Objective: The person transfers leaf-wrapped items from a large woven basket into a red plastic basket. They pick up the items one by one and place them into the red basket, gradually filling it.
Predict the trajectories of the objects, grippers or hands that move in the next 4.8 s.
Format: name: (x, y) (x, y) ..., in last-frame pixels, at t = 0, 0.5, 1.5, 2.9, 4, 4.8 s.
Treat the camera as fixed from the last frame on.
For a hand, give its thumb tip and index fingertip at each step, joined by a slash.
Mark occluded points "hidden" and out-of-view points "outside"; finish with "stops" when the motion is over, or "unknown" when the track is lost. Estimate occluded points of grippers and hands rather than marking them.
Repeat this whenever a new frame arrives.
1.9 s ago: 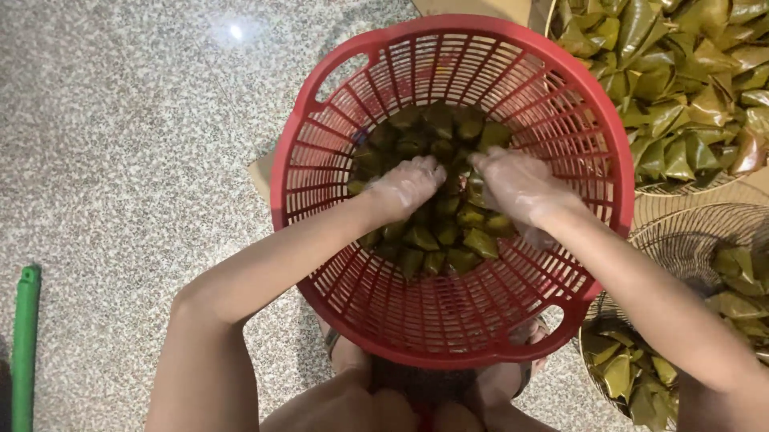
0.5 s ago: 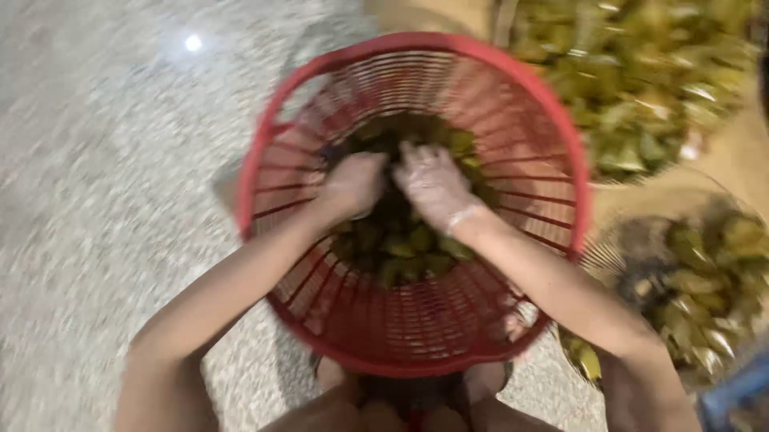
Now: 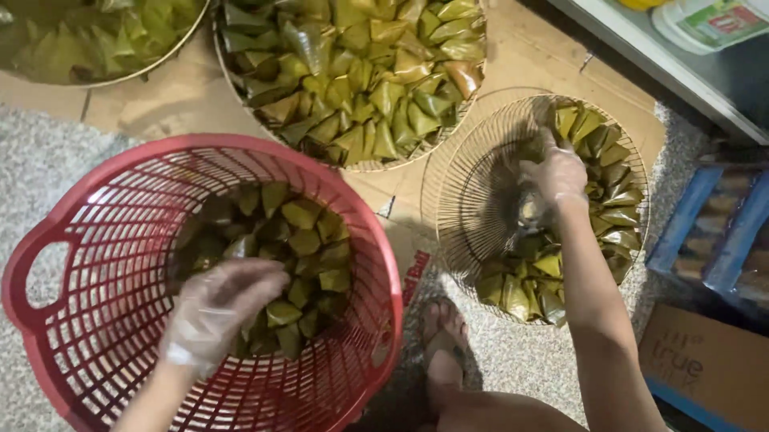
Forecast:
green leaf-wrapped pyramid dumpling: (531, 149) (511, 146) (181, 271) hidden (171, 258) (171, 258)
light green leaf-wrapped pyramid dumpling: hidden hidden hidden (556, 128) (341, 296) (316, 317)
left hand: (266, 287)/(277, 260) (349, 271)/(352, 252) (152, 290)/(153, 254) (202, 277)/(203, 243) (324, 331)/(327, 254) (312, 329)/(306, 283)
right hand: (525, 167)/(545, 128) (528, 149)/(530, 133) (546, 170)/(530, 136) (557, 140)/(573, 150) (353, 342)/(319, 277) (327, 364)/(304, 327)

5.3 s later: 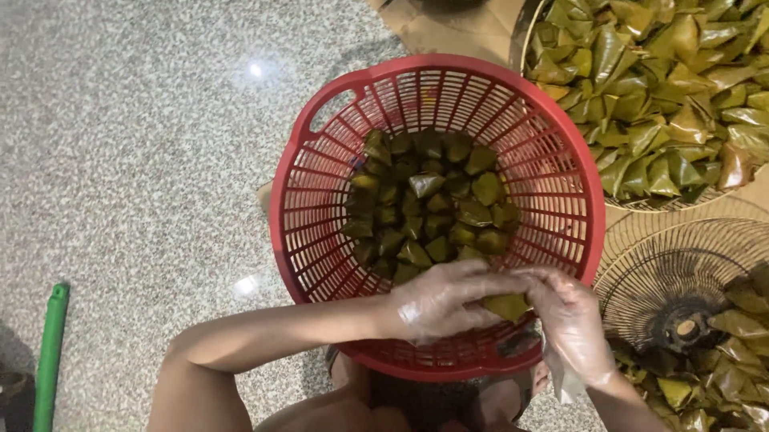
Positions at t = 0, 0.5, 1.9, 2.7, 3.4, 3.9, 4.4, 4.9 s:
light green leaf-wrapped pyramid dumpling: (505, 301) (358, 175) (369, 152) stops
dark green leaf-wrapped pyramid dumpling: hidden hidden (762, 291) (471, 239) (460, 234) (465, 241) (458, 246) (460, 252)
left hand: (492, 319)/(519, 278) (324, 176)/(338, 159) (413, 186)/(430, 153) (486, 271)/(480, 210) (435, 256)/(449, 217) (481, 283)/(480, 212) (468, 267)/(464, 239) (466, 272)/(462, 237)
right hand: (530, 290)/(526, 267) (637, 278)/(644, 260) (755, 296)/(760, 297) (488, 272)/(491, 231) (454, 240)/(458, 208) (494, 223)/(496, 222) (484, 248)/(480, 227) (483, 248)/(484, 231)

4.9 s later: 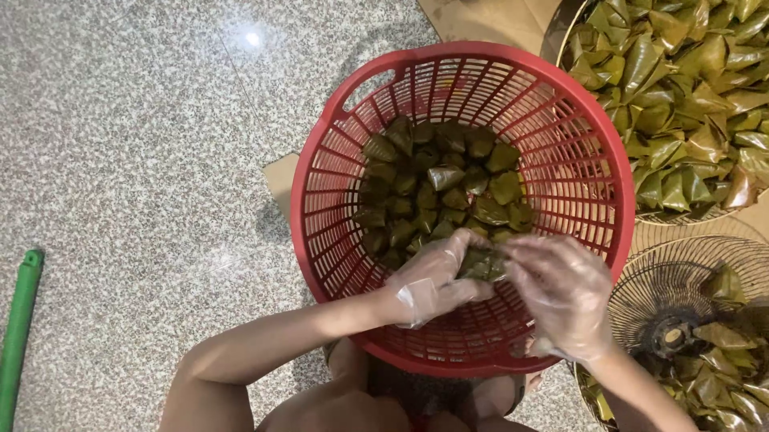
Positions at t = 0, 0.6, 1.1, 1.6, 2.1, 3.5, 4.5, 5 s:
dark green leaf-wrapped pyramid dumpling: (482, 264) (473, 284) (460, 248) (380, 171) (381, 169) (360, 176) stops
left hand: (488, 285)/(481, 247) (481, 268)/(492, 235) (443, 255)/(468, 225) (350, 182)/(357, 171) (362, 177)/(366, 164) (431, 242)/(447, 230) (344, 213)/(340, 222) (341, 212)/(345, 212)
right hand: (503, 260)/(507, 243) (481, 286)/(489, 259) (546, 260)/(533, 235) (520, 265)/(513, 238) (445, 240)/(451, 233) (518, 254)/(512, 236) (648, 302)/(644, 284) (646, 315)/(648, 292)

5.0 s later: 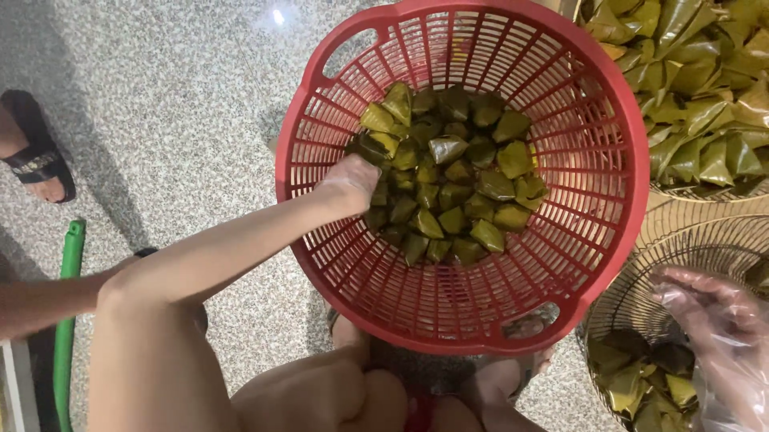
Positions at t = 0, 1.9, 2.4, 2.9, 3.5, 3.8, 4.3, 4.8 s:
olive leaf-wrapped pyramid dumpling: hidden (651, 360) (645, 356) (627, 302) (497, 220) (497, 207) (476, 192) (430, 177)
left hand: (346, 187)/(351, 187) (389, 209)/(409, 189) (439, 239)/(459, 215) (525, 319)/(575, 237) (474, 249)/(483, 215) (477, 230)/(464, 215) (452, 207)/(452, 175) (367, 222)/(378, 211)
right hand: (674, 303)/(679, 276) (681, 358)/(665, 330) (639, 358)/(641, 341) (687, 317)/(701, 320) (494, 254)/(489, 194) (493, 236)/(488, 172) (478, 224)/(472, 150) (425, 186)/(428, 151)

